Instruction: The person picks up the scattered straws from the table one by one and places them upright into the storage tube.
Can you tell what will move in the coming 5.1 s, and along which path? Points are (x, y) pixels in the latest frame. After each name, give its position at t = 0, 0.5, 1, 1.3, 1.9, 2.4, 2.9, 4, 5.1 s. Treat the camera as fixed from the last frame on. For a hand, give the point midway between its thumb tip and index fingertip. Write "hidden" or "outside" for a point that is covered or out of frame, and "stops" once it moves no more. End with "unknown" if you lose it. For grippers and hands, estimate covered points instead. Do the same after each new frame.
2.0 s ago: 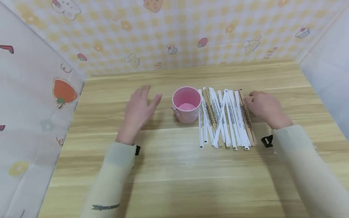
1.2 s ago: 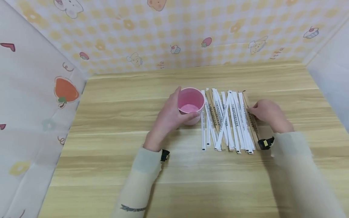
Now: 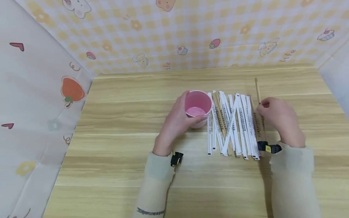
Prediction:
brown paper-wrapped straw: (261, 110) (247, 86) (232, 73) (205, 85) (187, 102) (186, 103) stops
right hand: (259, 106) (246, 84) (228, 76) (203, 88) (186, 107) (186, 111) (188, 108) (250, 94) (247, 115)

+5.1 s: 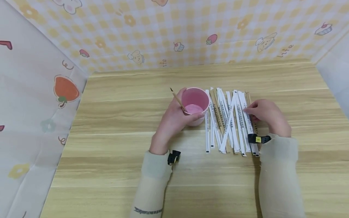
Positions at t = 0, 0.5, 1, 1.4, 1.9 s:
white paper-wrapped straw: (249, 122) (249, 119) (251, 112) (252, 101) (250, 81)
right hand: (245, 112) (248, 112) (251, 105) (254, 90) (251, 74)

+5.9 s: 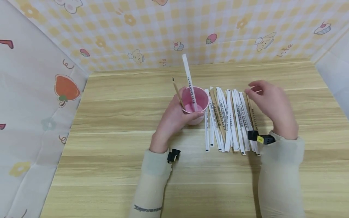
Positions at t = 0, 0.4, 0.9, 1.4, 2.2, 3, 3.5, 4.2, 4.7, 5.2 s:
brown paper-wrapped straw: (253, 122) (253, 122) (253, 122) (251, 121) (255, 110) (248, 87) (243, 77) (202, 88) (191, 93) (189, 95)
right hand: (246, 87) (245, 98) (250, 109) (247, 112) (252, 105) (246, 81) (238, 77) (199, 90) (190, 94) (186, 96)

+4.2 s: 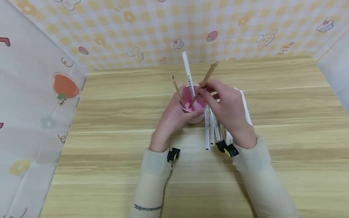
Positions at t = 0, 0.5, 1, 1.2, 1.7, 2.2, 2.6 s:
brown paper-wrapped straw: (202, 87) (192, 92) (189, 94) (186, 94) (182, 96) stops
right hand: (199, 88) (190, 92) (185, 94) (184, 96) (185, 97) (204, 87) (231, 79)

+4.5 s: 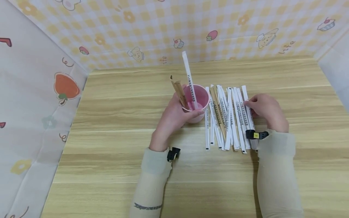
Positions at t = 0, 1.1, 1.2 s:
white paper-wrapped straw: (249, 115) (248, 78) (247, 76)
right hand: (245, 105) (249, 69) (249, 68)

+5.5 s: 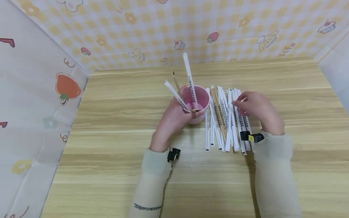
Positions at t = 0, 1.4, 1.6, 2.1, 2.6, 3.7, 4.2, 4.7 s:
white paper-wrapped straw: (229, 121) (233, 120) (233, 119) (235, 111) (236, 89) (225, 76) (197, 85) (187, 92)
right hand: (234, 104) (232, 111) (232, 112) (233, 104) (236, 86) (227, 77) (197, 87) (187, 94)

